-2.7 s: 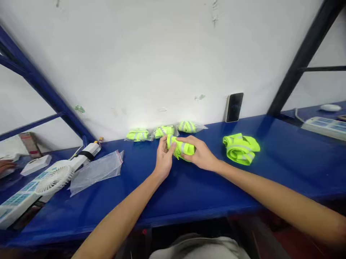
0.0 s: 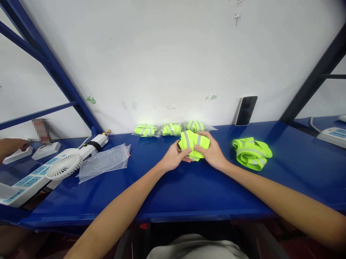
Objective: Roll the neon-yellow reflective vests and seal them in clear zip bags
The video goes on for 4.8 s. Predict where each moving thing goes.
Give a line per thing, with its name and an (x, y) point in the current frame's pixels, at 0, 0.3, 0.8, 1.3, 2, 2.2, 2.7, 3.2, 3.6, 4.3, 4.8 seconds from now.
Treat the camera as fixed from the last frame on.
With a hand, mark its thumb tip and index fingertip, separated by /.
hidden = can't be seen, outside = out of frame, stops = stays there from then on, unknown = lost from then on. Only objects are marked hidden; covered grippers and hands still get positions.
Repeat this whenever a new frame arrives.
neon-yellow reflective vest: (194, 144) (192, 142) (195, 143) (198, 138) (201, 132) (195, 140) (191, 144) (191, 145) (196, 140) (189, 154) (190, 151)
clear zip bag: (105, 161) (105, 161) (105, 161) (108, 160) (170, 143) (168, 143) (170, 144) (168, 144) (169, 145) (166, 143) (173, 128)
left hand: (194, 150)/(189, 145) (192, 146)/(187, 140) (194, 155)/(188, 149) (127, 151)/(122, 159) (185, 149)/(176, 157) (179, 151)/(176, 158) (180, 161)/(175, 161) (183, 154)/(183, 147) (178, 154)/(187, 158) (179, 153)/(176, 144) (178, 145)/(181, 147)
right hand: (193, 146)/(196, 134) (194, 141)/(192, 133) (192, 147)/(191, 139) (191, 145)/(197, 133) (198, 140)/(202, 130) (199, 145)/(193, 135) (198, 148)/(189, 140) (198, 148)/(188, 140) (199, 144)/(194, 135) (197, 154)/(186, 156) (203, 154)/(188, 148)

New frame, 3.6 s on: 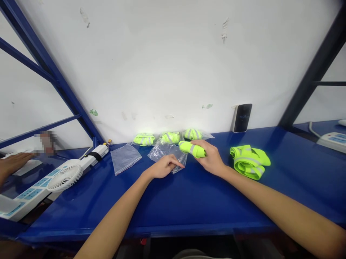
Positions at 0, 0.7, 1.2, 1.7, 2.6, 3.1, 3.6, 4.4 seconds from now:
neon-yellow reflective vest: (192, 149) (187, 164) (187, 160) (189, 164) (193, 152) (190, 155) (191, 155) (187, 160)
clear zip bag: (167, 155) (163, 153) (169, 139) (165, 147) (173, 146) (170, 152) (170, 153) (175, 153)
left hand: (176, 164)/(185, 168) (177, 162)/(174, 154) (175, 154)/(178, 157) (180, 160)/(184, 159) (181, 162)/(181, 145) (185, 168)/(182, 147) (188, 163)/(182, 147) (188, 173)/(184, 150)
right hand: (196, 154)/(190, 144) (195, 164)/(184, 166) (201, 163)/(185, 158) (197, 165)/(184, 158) (191, 158)/(193, 147) (190, 163)/(189, 147) (190, 162)/(190, 149) (186, 169)/(185, 154)

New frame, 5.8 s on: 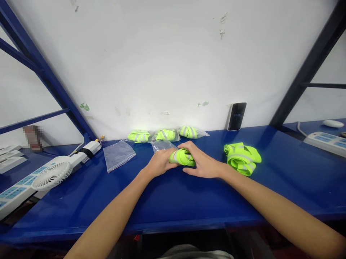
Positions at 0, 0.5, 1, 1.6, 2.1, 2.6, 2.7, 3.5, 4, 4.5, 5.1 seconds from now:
neon-yellow reflective vest: (182, 158) (177, 157) (177, 158) (171, 150) (173, 155) (173, 154) (173, 155) (171, 157) (174, 152) (175, 155) (174, 149)
clear zip bag: (169, 150) (164, 152) (163, 153) (169, 152) (172, 157) (173, 155) (173, 155) (172, 155) (175, 147) (176, 152) (175, 148)
left hand: (180, 164)/(180, 153) (178, 165)/(177, 154) (182, 168)/(180, 154) (177, 156)/(172, 145) (176, 152)/(175, 149) (179, 150)/(177, 147) (178, 150)/(177, 148) (182, 159)/(181, 151) (173, 146)/(174, 146) (175, 150)/(175, 145) (171, 150)/(173, 147)
right hand: (185, 170)/(177, 150) (184, 162)/(180, 155) (182, 162)/(178, 156) (185, 159)/(180, 146) (182, 161)/(179, 149) (187, 156)/(183, 157) (187, 157)/(184, 158) (182, 159)/(177, 158) (182, 154)/(184, 138) (184, 151)/(181, 148) (185, 151)/(183, 149)

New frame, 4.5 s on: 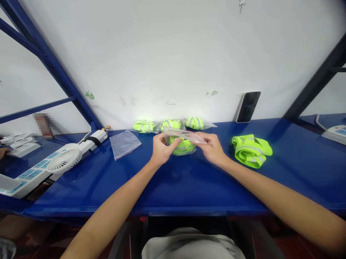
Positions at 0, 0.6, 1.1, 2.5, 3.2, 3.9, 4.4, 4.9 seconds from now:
left hand: (181, 139)/(181, 134) (177, 139)/(179, 137) (177, 136)/(177, 145) (184, 144)/(183, 146) (183, 146)/(182, 148) (180, 145)/(184, 144) (183, 146)/(184, 145) (185, 149)/(185, 149)
right hand: (191, 140)/(187, 137) (192, 141)/(190, 139) (191, 142)/(189, 142) (189, 146)/(189, 146) (189, 145)/(187, 147) (189, 143)/(189, 144) (190, 145)/(189, 146) (188, 148)/(187, 149)

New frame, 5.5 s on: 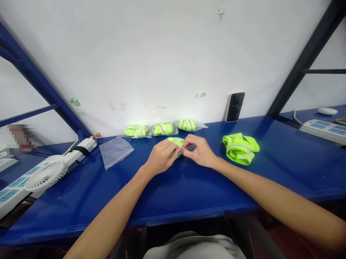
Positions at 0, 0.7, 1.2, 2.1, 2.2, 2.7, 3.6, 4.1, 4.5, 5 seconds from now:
neon-yellow reflective vest: (175, 145) (175, 145) (175, 145) (174, 142) (170, 144) (168, 142) (178, 149) stops
clear zip bag: (176, 146) (176, 146) (176, 146) (176, 142) (172, 142) (170, 141) (181, 151) (181, 149) (180, 150) (182, 153)
left hand: (178, 150)/(178, 153) (177, 150)/(177, 150) (176, 150)/(177, 150) (168, 149)/(169, 150) (164, 144)/(165, 145) (157, 138)/(157, 138) (169, 152)/(170, 154) (173, 160)/(175, 162) (170, 162)/(173, 163) (169, 160)/(177, 148)
right hand: (182, 149)/(185, 151) (185, 147)/(186, 148) (187, 144)/(187, 146) (192, 136)/(190, 137) (191, 135)/(188, 136) (190, 136)/(189, 138) (217, 116)/(217, 120) (233, 116)/(237, 115) unknown

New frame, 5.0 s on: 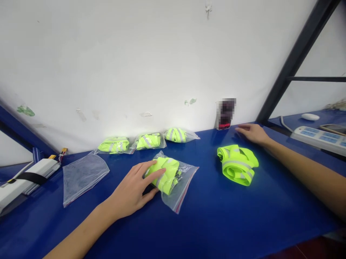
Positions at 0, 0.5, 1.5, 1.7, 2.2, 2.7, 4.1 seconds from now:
neon-yellow reflective vest: (164, 174) (163, 177) (113, 139) stops
clear zip bag: (171, 180) (171, 182) (117, 141) stops
neon-yellow reflective vest: (238, 163) (238, 163) (203, 170) (177, 176) (170, 177) (167, 182) (156, 192)
left hand: (154, 187)/(165, 171) (154, 191)/(163, 177) (152, 177)/(160, 164) (166, 192)/(172, 168) (159, 198)/(166, 172) (160, 181)/(161, 185) (142, 167)/(135, 167)

